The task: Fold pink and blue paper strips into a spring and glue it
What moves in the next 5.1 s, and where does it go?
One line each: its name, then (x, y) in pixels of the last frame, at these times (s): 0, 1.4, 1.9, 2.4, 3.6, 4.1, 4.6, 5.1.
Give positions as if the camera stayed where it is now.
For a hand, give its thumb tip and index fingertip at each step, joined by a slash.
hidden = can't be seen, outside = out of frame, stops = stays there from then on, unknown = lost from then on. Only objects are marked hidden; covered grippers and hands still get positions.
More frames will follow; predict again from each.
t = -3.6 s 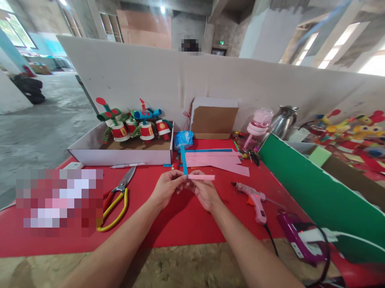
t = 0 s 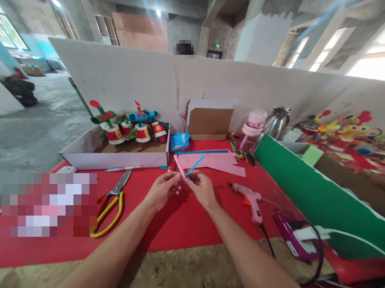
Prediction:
left hand: (183, 175)/(182, 177) (185, 176)/(181, 179) (184, 177)/(182, 178) (185, 177)/(181, 180) (185, 178)/(181, 182) (186, 177)/(182, 179) (184, 180)/(181, 182) (169, 166)/(166, 169)

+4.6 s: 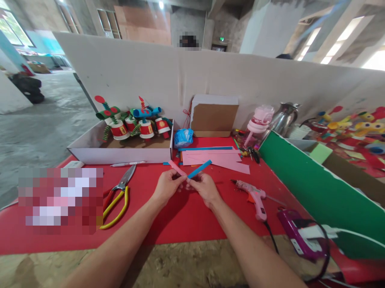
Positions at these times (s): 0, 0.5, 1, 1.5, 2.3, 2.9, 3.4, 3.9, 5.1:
left hand: (189, 176)/(185, 178) (173, 162)/(170, 165) (191, 174)/(188, 177) (189, 172)/(186, 176) (190, 174)/(187, 177) (192, 175)/(189, 177) (190, 174)/(186, 178) (188, 175)/(184, 179) (192, 175)/(188, 177)
right hand: (185, 178)/(189, 178) (186, 178)/(192, 179) (188, 176)/(189, 175) (189, 176)/(189, 175) (188, 175)/(189, 174) (191, 172)/(191, 173) (189, 174)/(188, 176) stops

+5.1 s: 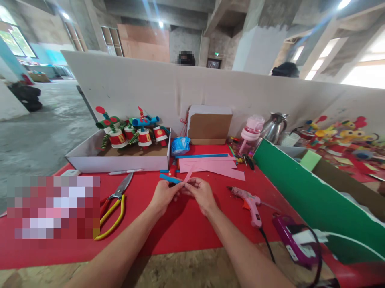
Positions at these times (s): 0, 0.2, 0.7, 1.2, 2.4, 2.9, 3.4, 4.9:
left hand: (188, 182)/(184, 184) (187, 182)/(182, 186) (184, 178)/(182, 184) (186, 181)/(183, 186) (186, 182)/(183, 185) (186, 185)/(184, 185) (187, 182)/(186, 182) (181, 176)/(178, 182)

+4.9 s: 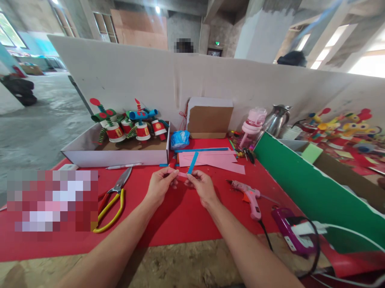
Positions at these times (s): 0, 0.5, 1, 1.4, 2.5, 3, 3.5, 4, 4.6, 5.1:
joined pink and blue paper strips: (188, 174) (195, 169) (192, 171) (185, 174) (184, 175) (183, 175) (180, 173) (183, 175) stops
left hand: (181, 170)/(178, 175) (170, 166)/(169, 175) (177, 171)/(179, 176) (185, 175)/(183, 175) (186, 175)/(183, 177) (186, 175)/(183, 179) (181, 172)/(178, 177) (185, 175)/(182, 178) (185, 178)/(181, 179) (185, 178)/(183, 178)
right hand: (186, 173)/(188, 176) (193, 168)/(194, 171) (189, 170)/(191, 173) (184, 175)/(185, 175) (183, 176)/(183, 176) (183, 176)/(186, 176) (195, 167)/(196, 172) (186, 175)/(188, 175) stops

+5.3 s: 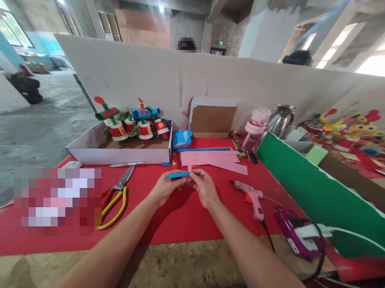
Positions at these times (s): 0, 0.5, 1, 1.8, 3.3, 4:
left hand: (189, 179)/(188, 174) (188, 176)/(186, 177) (187, 176)/(185, 178) (188, 176)/(186, 177) (178, 167)/(175, 171) (188, 175)/(185, 177)
right hand: (189, 173)/(192, 173) (186, 176)/(189, 176) (186, 176)/(190, 177) (186, 175)/(187, 174) (186, 178)/(184, 178) (184, 179)/(185, 178)

